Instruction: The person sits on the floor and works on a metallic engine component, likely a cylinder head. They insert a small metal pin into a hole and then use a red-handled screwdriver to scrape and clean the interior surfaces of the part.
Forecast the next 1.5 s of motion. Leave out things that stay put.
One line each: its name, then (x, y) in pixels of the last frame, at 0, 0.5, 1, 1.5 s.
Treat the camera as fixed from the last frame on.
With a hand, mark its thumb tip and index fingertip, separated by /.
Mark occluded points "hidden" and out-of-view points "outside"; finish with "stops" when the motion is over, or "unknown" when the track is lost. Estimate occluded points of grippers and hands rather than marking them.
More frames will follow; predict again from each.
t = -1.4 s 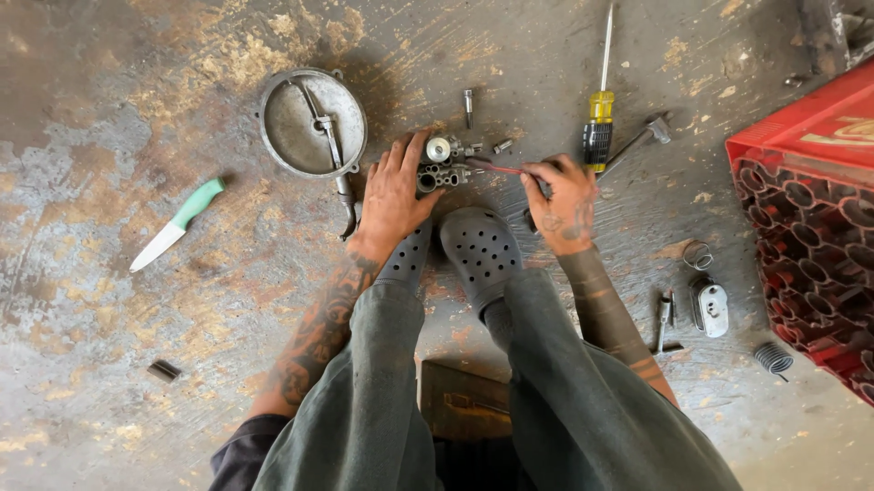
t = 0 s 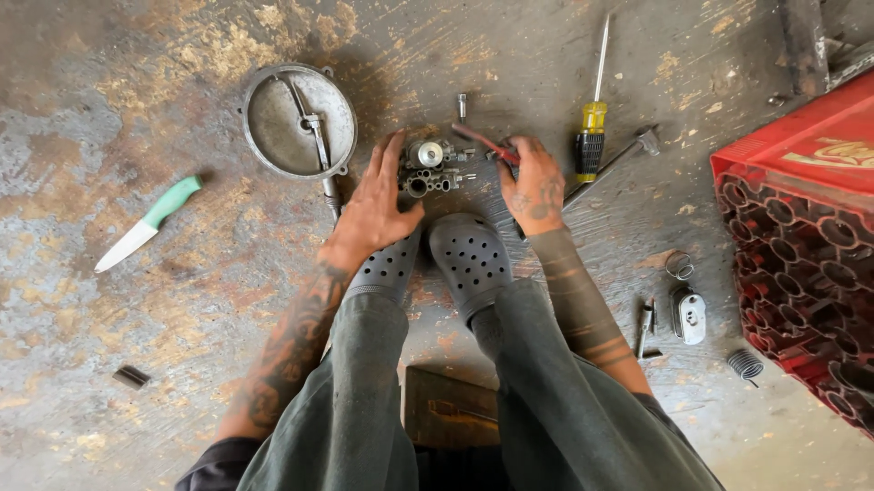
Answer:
metal carburetor body: (430, 169) (426, 163) (424, 155) (420, 145)
left hand: (420, 207)/(406, 130) (425, 198)/(420, 126) (433, 184)/(414, 125) (433, 178)/(405, 118)
right hand: (498, 166)/(506, 146) (490, 164)/(500, 149) (517, 168)/(512, 160) (493, 179)/(488, 146)

